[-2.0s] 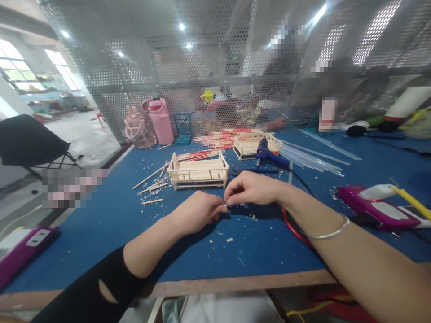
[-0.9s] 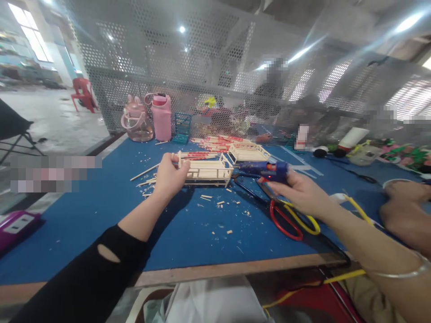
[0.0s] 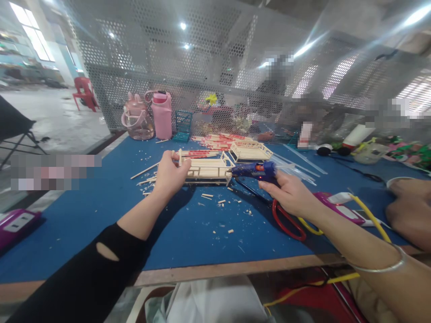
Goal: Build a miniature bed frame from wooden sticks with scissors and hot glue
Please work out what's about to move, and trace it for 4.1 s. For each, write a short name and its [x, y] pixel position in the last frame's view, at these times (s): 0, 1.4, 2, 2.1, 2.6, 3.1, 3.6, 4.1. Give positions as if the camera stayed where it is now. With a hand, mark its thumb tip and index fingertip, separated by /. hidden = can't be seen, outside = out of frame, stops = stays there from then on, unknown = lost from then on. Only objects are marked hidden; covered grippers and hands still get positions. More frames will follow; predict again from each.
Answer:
wooden stick bed frame with side rails: [205, 169] [217, 164] [217, 164] [220, 165] [214, 167] stops
blue hot glue gun: [258, 171] hidden [264, 167] [271, 159] [258, 187] [246, 193] [247, 190] [248, 189]
left hand: [188, 161]/[179, 160] [223, 187]/[218, 193] [196, 156]/[198, 160] [205, 163]/[208, 167] [211, 167]/[210, 173] stops
right hand: [260, 180]/[251, 171] [238, 171]/[230, 171] [270, 172]/[265, 166] [272, 167]/[268, 161] [266, 192]/[256, 180] [253, 199]/[242, 186] [254, 195]/[243, 185] [255, 195]/[243, 183]

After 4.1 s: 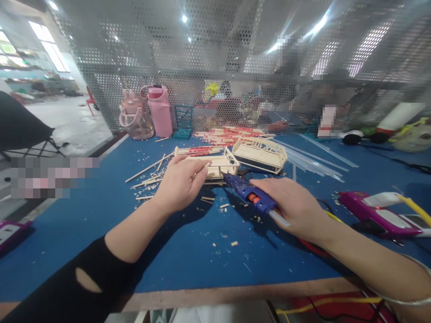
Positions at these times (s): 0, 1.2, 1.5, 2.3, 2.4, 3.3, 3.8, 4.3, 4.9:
blue hot glue gun: [253, 195] [251, 190] [259, 197] [265, 156] [266, 157] [281, 159] stops
small wooden stick piece: hidden hidden hidden hidden [227, 165] [220, 165] stops
left hand: [206, 169]/[212, 171] [206, 169]/[210, 173] [206, 168]/[209, 174] [214, 178]/[209, 182] [218, 181]/[211, 184] [204, 163]/[205, 164] [206, 165]/[207, 168] stops
right hand: [263, 200]/[247, 185] [262, 196]/[248, 181] [272, 198]/[256, 184] [257, 161]/[255, 157] [241, 169]/[238, 169] [233, 166]/[234, 172] [231, 165]/[233, 175] [230, 167]/[232, 176] [229, 168]/[232, 177]

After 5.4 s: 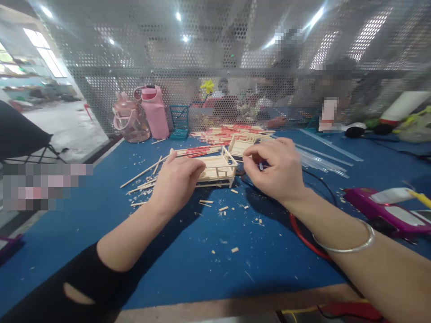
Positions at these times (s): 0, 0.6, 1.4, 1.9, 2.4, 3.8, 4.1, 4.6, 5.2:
scissors with red and yellow handles: [306, 223] [306, 223] [306, 223] [306, 223] [306, 223] [306, 223] [306, 223] [294, 210] [292, 204]
left hand: [202, 168]/[205, 169] [201, 163]/[207, 146] [199, 164]/[206, 150] [197, 159]/[203, 147] [181, 155]/[179, 138] [192, 159]/[197, 145] [191, 160]/[194, 145] [198, 167]/[201, 160] [203, 172]/[209, 164]
right hand: [247, 158]/[244, 164] [230, 170]/[232, 166] [234, 168]/[229, 165] [268, 144]/[257, 145] unknown

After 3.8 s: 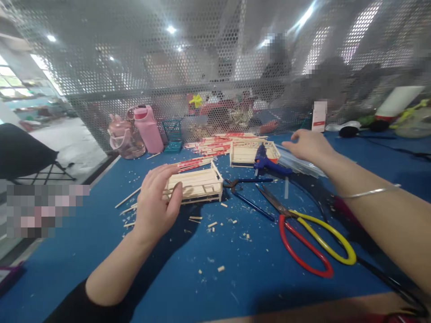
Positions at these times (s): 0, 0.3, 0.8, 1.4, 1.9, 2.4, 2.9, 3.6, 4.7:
scissors with red and yellow handles: [300, 229] [300, 229] [282, 224] [275, 221] stops
left hand: [177, 183]/[181, 169] [177, 183]/[179, 169] [185, 188]/[189, 179] [190, 192]/[196, 183] [196, 198]/[204, 183] [204, 214]/[202, 213] [208, 216]/[209, 212] [208, 216]/[210, 210] [179, 184]/[178, 175]
right hand: [282, 146]/[285, 149] [304, 205]/[299, 204] [281, 228]/[276, 215] [293, 198]/[304, 213] [227, 205]/[215, 198] [232, 201]/[217, 192] [226, 200]/[212, 186] [225, 202]/[212, 186] [247, 172]/[255, 179]

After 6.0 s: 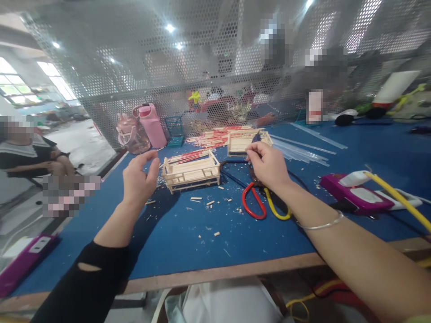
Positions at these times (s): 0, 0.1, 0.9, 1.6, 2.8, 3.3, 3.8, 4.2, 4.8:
left hand: [157, 160]/[157, 153] [166, 164]/[167, 159] [177, 168]/[178, 164] [180, 176]/[177, 162] [177, 185]/[168, 160] [175, 179]/[172, 179] [174, 180]/[172, 182] [143, 193]/[144, 193] [154, 189]/[153, 193]
right hand: [250, 152]/[246, 154] [251, 153]/[246, 155] [230, 171]/[226, 171] [234, 171]/[232, 171] [235, 170]/[236, 171] [236, 164]/[243, 175] [233, 167]/[239, 176] [223, 180]/[214, 168] [222, 175]/[217, 163]

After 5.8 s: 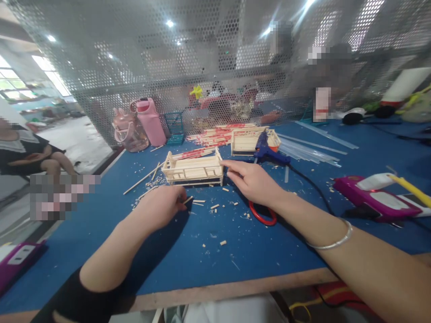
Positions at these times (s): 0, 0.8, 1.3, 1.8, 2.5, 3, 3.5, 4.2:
wooden stick bed frame with side rails: [193, 170] [193, 169] [194, 167] [194, 167] [197, 165] [190, 165] [203, 175] [196, 187]
short wooden stick: [188, 200] [211, 181] [222, 170] [222, 178] [233, 172] [234, 152] [211, 145] [191, 173]
left hand: [182, 206]/[183, 205] [199, 174]/[204, 156] [217, 169]/[219, 172] [224, 179]/[227, 182] [204, 164]/[207, 163] [194, 156]/[193, 140] [193, 162]/[204, 155] [189, 176]/[192, 177]
right hand: [230, 173]/[217, 166] [222, 180]/[222, 182] [222, 172]/[226, 170] [220, 180]/[223, 178] [233, 169]/[237, 169] [236, 151]/[240, 153] [220, 152]/[204, 149] [201, 177]/[192, 179]

